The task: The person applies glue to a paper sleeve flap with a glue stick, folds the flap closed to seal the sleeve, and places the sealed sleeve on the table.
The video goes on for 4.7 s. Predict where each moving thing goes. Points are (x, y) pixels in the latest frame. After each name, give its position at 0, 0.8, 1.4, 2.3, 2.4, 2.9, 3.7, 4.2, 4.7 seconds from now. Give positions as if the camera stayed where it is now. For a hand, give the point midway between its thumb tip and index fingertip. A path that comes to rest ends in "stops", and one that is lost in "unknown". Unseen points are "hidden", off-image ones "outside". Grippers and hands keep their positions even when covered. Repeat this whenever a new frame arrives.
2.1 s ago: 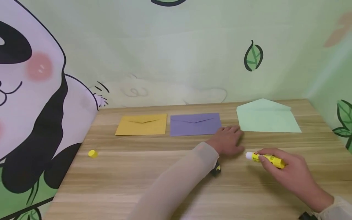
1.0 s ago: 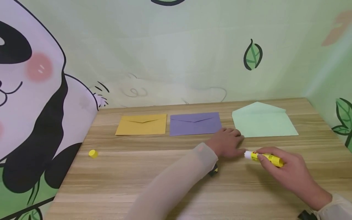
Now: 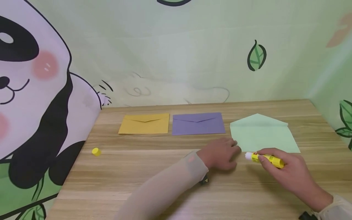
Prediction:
light green envelope: (263, 136) (256, 150) (239, 160) (210, 165) (207, 164) (207, 165) (204, 163) stops
yellow glue stick: (266, 159) (262, 159) (259, 159) (248, 160) (247, 160) (242, 159) (210, 148) (188, 146) (181, 146)
left hand: (229, 153) (225, 164) (211, 173) (181, 175) (180, 175) (179, 155) (176, 156) stops
right hand: (250, 153) (247, 153) (244, 153) (234, 155) (233, 154) (228, 153) (200, 147) (181, 145) (177, 145)

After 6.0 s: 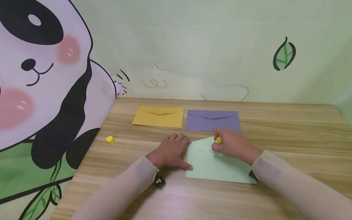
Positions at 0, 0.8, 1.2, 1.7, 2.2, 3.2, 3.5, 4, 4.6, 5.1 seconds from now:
yellow glue stick: (217, 142) (240, 145) (251, 145) (251, 145) (230, 141) (195, 140) (197, 141) (200, 143) (201, 143) (206, 143)
right hand: (210, 141) (233, 143) (242, 144) (241, 143) (223, 140) (191, 139) (193, 140) (196, 141) (197, 142) (201, 142)

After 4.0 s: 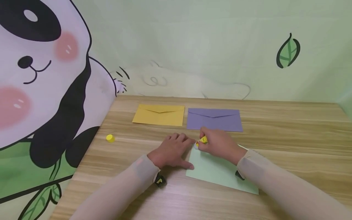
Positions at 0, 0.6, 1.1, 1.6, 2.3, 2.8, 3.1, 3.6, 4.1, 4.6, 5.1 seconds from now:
light green envelope: (223, 166) (223, 166) (224, 164) (225, 164) (225, 164) (225, 164) (224, 164) (224, 164) (224, 164) (219, 160) (218, 160)
yellow glue stick: (201, 142) (202, 142) (206, 142) (216, 143) (225, 144) (237, 145) (244, 147) (255, 148) (260, 149) stops
right hand: (197, 140) (198, 141) (202, 141) (211, 141) (220, 143) (230, 144) (236, 145) (245, 146) (251, 146) stops

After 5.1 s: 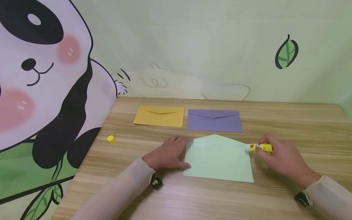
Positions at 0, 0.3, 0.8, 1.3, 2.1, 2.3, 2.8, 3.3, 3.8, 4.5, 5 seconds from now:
yellow glue stick: (259, 147) (262, 145) (269, 145) (262, 144) stops
left hand: (189, 148) (189, 148) (190, 152) (192, 154) (194, 158) (200, 161) (203, 160) (208, 158) (213, 156) (227, 152) (232, 153)
right hand: (249, 144) (253, 142) (258, 140) (254, 140) stops

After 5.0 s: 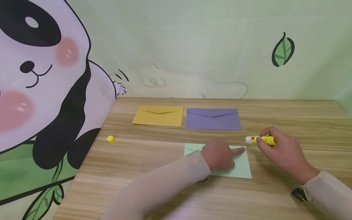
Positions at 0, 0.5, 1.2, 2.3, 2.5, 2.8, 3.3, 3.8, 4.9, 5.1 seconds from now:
light green envelope: (217, 160) (217, 161) (216, 161) (218, 160) (219, 159) (225, 158) (231, 158) (231, 158) (257, 154) (262, 149)
yellow glue stick: (261, 141) (262, 141) (263, 141) (260, 141) (258, 142) (259, 139) (262, 140) (262, 139) (268, 137) (270, 137)
left hand: (231, 151) (228, 154) (213, 163) (201, 158) (203, 157) (208, 154) (212, 152) (206, 151) (225, 153) (232, 151)
right hand: (251, 136) (252, 136) (253, 137) (249, 137) (248, 137) (249, 136) (251, 135) (251, 135) (257, 133) (259, 133)

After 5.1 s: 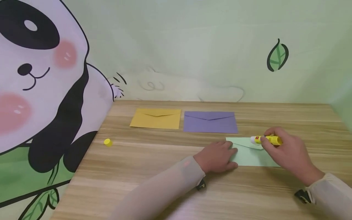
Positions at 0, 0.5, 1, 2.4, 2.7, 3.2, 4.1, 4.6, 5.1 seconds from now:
light green envelope: (259, 152) (267, 151) (275, 148) (277, 133) (276, 129) (273, 124) stops
yellow glue stick: (266, 140) (271, 141) (270, 140) (274, 142) (275, 143) (275, 144) (249, 140) (227, 145) (214, 158)
left hand: (229, 154) (232, 152) (237, 160) (243, 146) (242, 142) (241, 140) (221, 137) (212, 142) (209, 153)
right hand: (255, 136) (258, 136) (258, 135) (262, 137) (263, 138) (262, 138) (244, 134) (226, 139) (215, 152)

